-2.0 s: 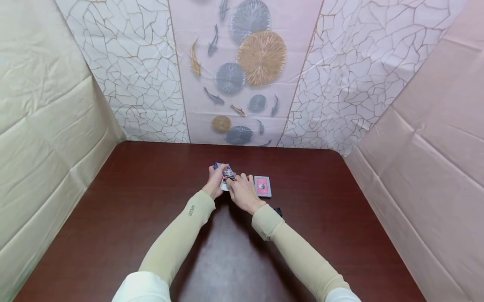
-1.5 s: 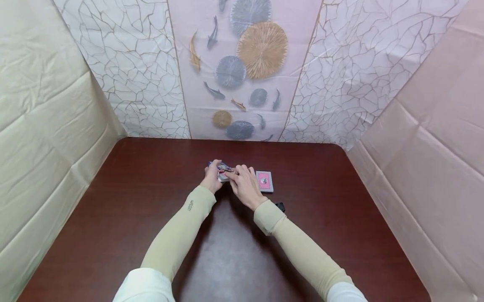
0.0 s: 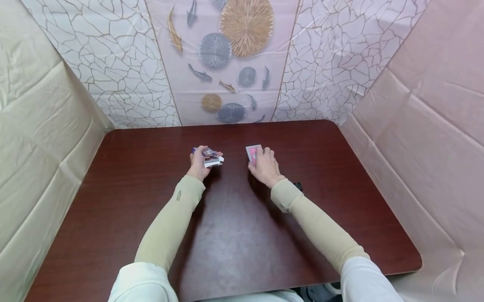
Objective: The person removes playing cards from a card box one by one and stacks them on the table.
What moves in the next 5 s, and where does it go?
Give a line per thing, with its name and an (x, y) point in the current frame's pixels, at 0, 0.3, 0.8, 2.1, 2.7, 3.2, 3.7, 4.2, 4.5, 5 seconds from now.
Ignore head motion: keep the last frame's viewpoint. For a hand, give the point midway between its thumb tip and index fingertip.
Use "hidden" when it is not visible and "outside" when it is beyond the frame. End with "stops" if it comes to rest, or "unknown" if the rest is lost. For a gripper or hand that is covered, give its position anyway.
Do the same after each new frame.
pink-backed playing card: (253, 154) (256, 156) (255, 159) (253, 164) (253, 164) (253, 164) (253, 164) hidden hidden hidden
pink-backed playing card: hidden hidden hidden hidden hidden (209, 159) (216, 161) (244, 161) (258, 153) (253, 158)
left hand: (207, 147) (211, 147) (204, 146) (200, 140) (206, 137) (199, 140) (198, 142) (199, 144) (205, 143) (208, 144)
right hand: (258, 158) (261, 160) (260, 162) (218, 154) (215, 153) (214, 158) (224, 166) (250, 165) (262, 157) (259, 161)

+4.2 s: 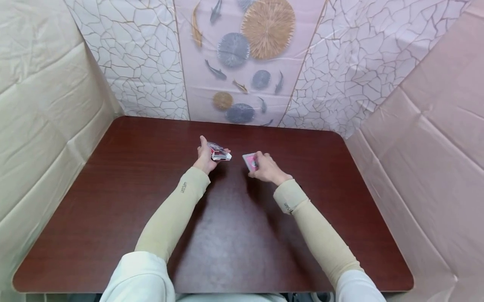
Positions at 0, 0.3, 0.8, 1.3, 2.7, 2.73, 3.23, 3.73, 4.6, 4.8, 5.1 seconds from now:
blue playing card box: (219, 151) (221, 152) (220, 154) (221, 154) (220, 156) (220, 156) (217, 156) (216, 157) (209, 161) stops
pink-backed playing card: (251, 162) (265, 156) (260, 160) (260, 160) (264, 165) (264, 165) (264, 165) (264, 165) (264, 165) hidden hidden
pink-backed playing card: hidden hidden hidden hidden hidden hidden (224, 164) (223, 168) (239, 164) (266, 153) (265, 158)
left hand: (207, 140) (213, 140) (216, 142) (217, 143) (219, 147) (219, 147) (213, 149) (206, 147) (197, 150) (205, 150) (206, 149)
right hand: (256, 166) (269, 160) (265, 163) (265, 164) (227, 161) (227, 162) (224, 166) (225, 170) (243, 165) (265, 155) (269, 160)

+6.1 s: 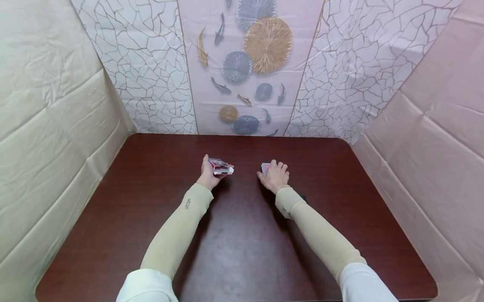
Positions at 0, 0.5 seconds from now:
left hand: (218, 158) (228, 155)
right hand: (270, 168) (239, 167)

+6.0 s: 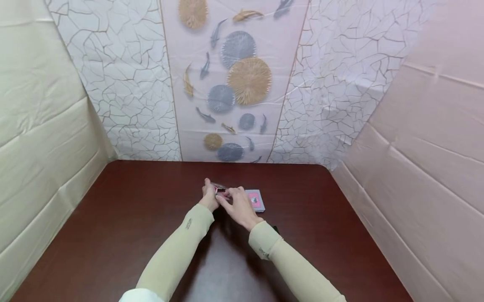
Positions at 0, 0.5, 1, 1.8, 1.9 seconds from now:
pink-backed playing card: hidden (215, 198) (253, 185) (253, 193) (253, 194)

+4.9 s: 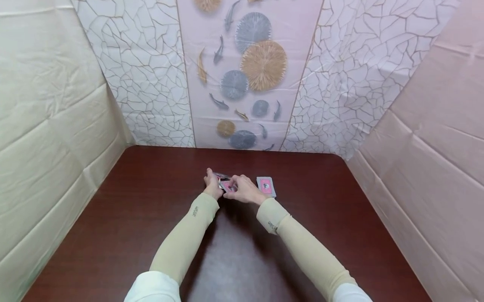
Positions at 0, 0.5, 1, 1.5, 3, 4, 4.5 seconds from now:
pink-backed playing card: (228, 185) (247, 180) (266, 177) (263, 180) (266, 184) stops
right hand: (233, 191) (250, 182) (269, 179) (267, 183) (229, 176) (227, 182) (237, 186)

